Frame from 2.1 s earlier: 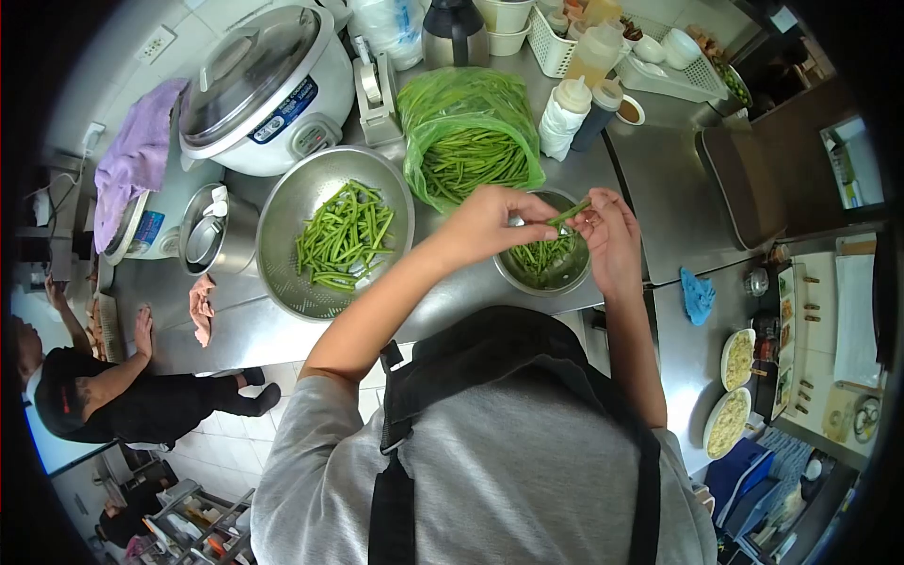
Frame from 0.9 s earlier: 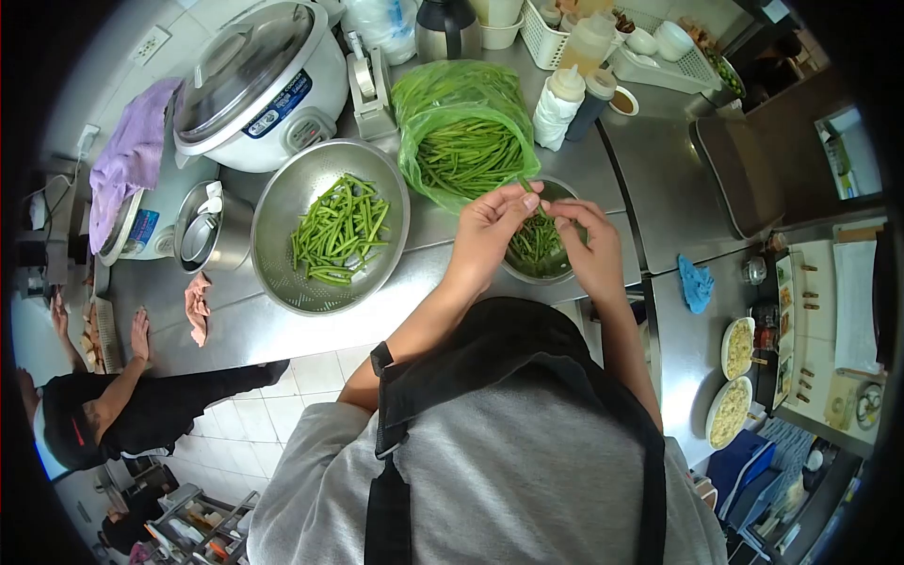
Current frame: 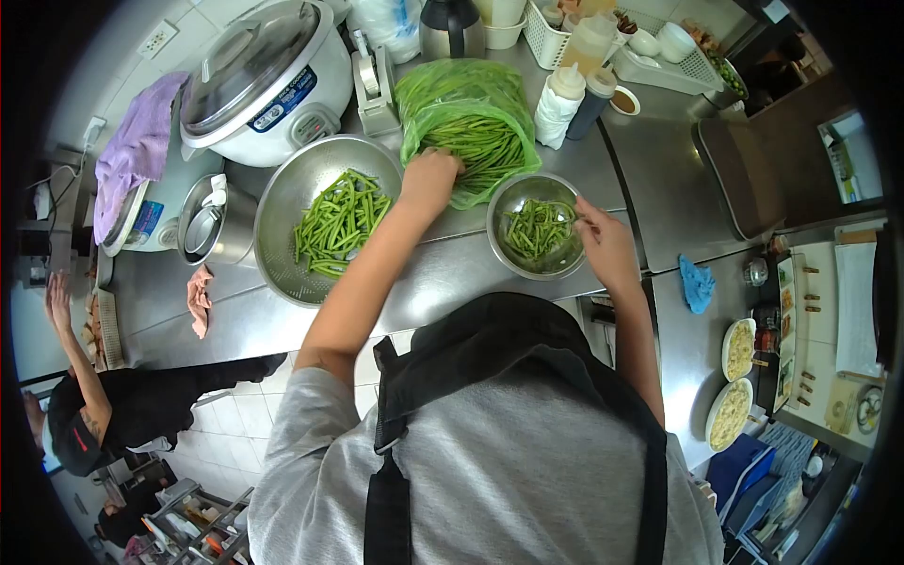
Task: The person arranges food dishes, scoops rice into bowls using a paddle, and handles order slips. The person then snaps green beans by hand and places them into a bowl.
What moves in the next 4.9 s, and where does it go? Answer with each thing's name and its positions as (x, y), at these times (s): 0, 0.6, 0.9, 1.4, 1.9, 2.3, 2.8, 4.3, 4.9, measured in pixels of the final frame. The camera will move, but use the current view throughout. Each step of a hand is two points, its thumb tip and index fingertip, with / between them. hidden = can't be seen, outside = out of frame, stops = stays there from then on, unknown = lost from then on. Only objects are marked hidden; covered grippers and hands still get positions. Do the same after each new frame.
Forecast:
white paper order slip: hidden hidden hidden hidden hidden hidden hidden (534, 75) (486, 296)
green bean: hidden (540, 178) (538, 200) (539, 216) (529, 211) (532, 194) (514, 206) hidden hidden
left hand: (444, 177)/(459, 172) (524, 189)/(538, 178) (522, 201)/(529, 186) (547, 194)/(546, 187) (532, 177)/(528, 169) (508, 191)/(499, 191) (490, 212)/(483, 206) (628, 76)/(633, 85) (537, 252)/(534, 247)
right hand: (575, 219)/(578, 206) (546, 189)/(538, 207) (550, 206)/(554, 213) (579, 203)/(565, 210) (534, 229)/(514, 237) (562, 204)/(542, 212) (541, 176)/(527, 186) (723, 109)/(703, 83) unknown

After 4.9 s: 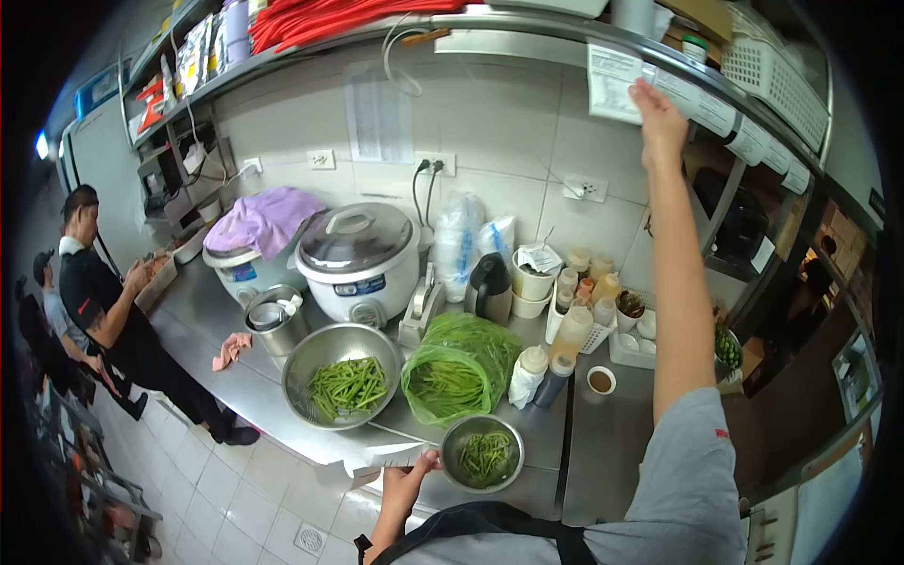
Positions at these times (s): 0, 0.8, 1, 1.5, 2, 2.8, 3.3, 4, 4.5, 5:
white paper order slip: (388, 459) (231, 553) outside (143, 532) hidden hidden hidden hidden hidden hidden
white paper order slip: (346, 473) (212, 543) (176, 553) (111, 508) hidden (80, 481) (56, 435) hidden hidden hidden
left hand: (430, 450)/(436, 451) (252, 561)/(228, 545) outside/(187, 561) (143, 533)/(142, 532) unknown
right hand: (633, 84)/(637, 79) (219, 548)/(200, 541) (187, 563)/(181, 556) (123, 523)/(127, 521) (90, 513)/(94, 517) (84, 485)/(89, 487) (61, 431)/(58, 434) unknown

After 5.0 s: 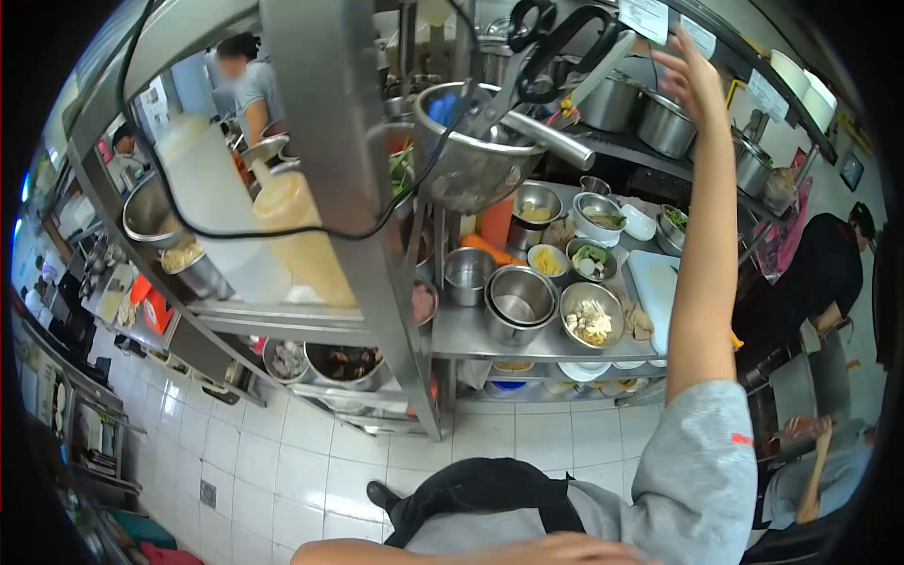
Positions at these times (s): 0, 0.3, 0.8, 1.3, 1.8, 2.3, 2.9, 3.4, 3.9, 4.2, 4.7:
left hand: outside/(604, 561) outside unknown
right hand: (679, 35)/(668, 42) outside outside (113, 486)/(121, 494) (108, 475)/(115, 481) (83, 464)/(88, 470) (70, 452)/(72, 455) unknown

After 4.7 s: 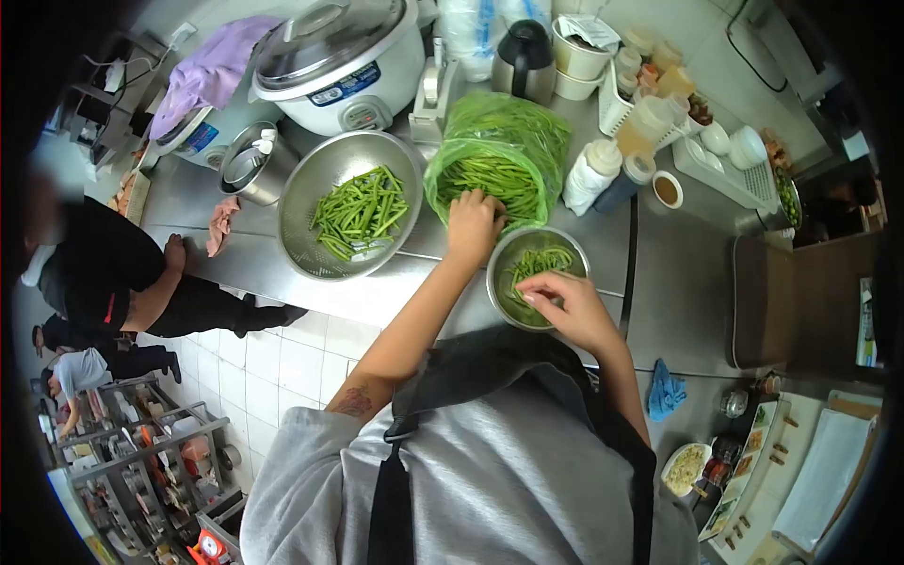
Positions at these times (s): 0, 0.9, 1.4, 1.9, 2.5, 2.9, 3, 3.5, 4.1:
green bean: hidden (521, 261) (536, 280) (513, 247) hidden hidden hidden hidden hidden
green bean: hidden hidden hidden hidden hidden hidden hidden (506, 210) (535, 246)
left hand: (499, 216)/(498, 207) (504, 258)/(513, 251) (523, 288)/(526, 277) (506, 231)/(514, 219) (514, 239)/(520, 232) (480, 207)/(480, 199) (475, 206)/(475, 200) (495, 211)/(494, 200) (528, 259)/(526, 250)
right hand: (534, 296)/(527, 287) (533, 273)/(535, 274) (554, 274)/(543, 286) (522, 282)/(508, 296) (552, 262)/(539, 271) (558, 275)/(549, 271) (559, 274)/(548, 271) (551, 245)/(545, 243) (563, 243)/(551, 252)

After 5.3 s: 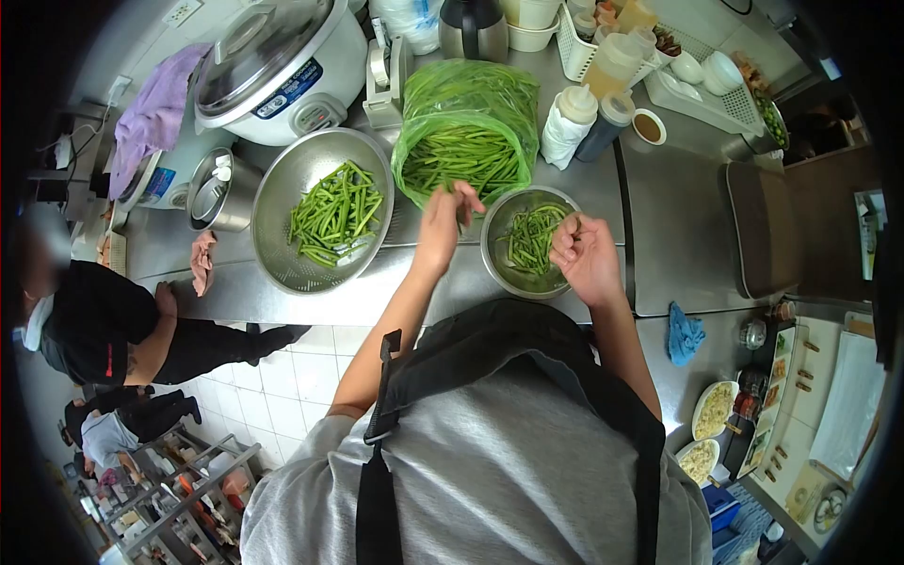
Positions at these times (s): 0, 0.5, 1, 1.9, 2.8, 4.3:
left hand: (465, 193)/(472, 196) (477, 179)/(471, 170) (482, 240)/(501, 220) (493, 224)/(495, 216) (478, 185)/(478, 173) (520, 261)/(533, 255)
right hand: (581, 218)/(572, 227) (568, 217)/(557, 230) (521, 238)/(521, 245) (521, 241)/(504, 262) (551, 237)/(533, 226) (539, 294)/(523, 309)

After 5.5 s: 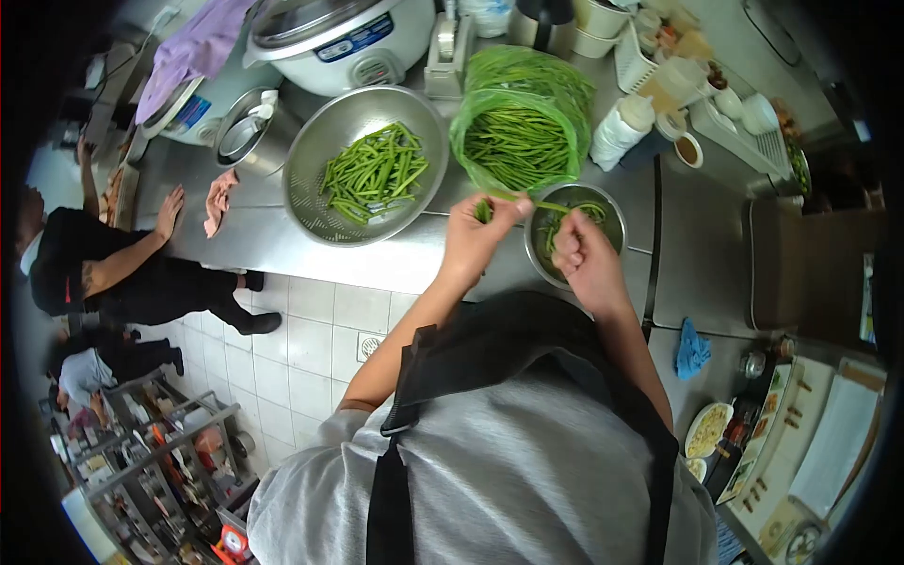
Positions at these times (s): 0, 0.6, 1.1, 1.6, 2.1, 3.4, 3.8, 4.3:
green bean: hidden hidden hidden (555, 194) (554, 220) (452, 164) hidden hidden
left hand: (525, 202)/(526, 202) (432, 144)/(421, 118) (519, 174)/(519, 168) (537, 191)/(544, 180) (552, 199)/(550, 189) (441, 166)/(428, 161) (440, 187)/(430, 178) (124, 454)/(127, 466)
right hand: (575, 214)/(564, 234) (622, 220)/(613, 210) (599, 226)/(598, 204) (567, 209)/(565, 225) (595, 210)/(576, 225) (489, 182)/(495, 172) (477, 203)/(483, 202) (556, 175)/(558, 172)

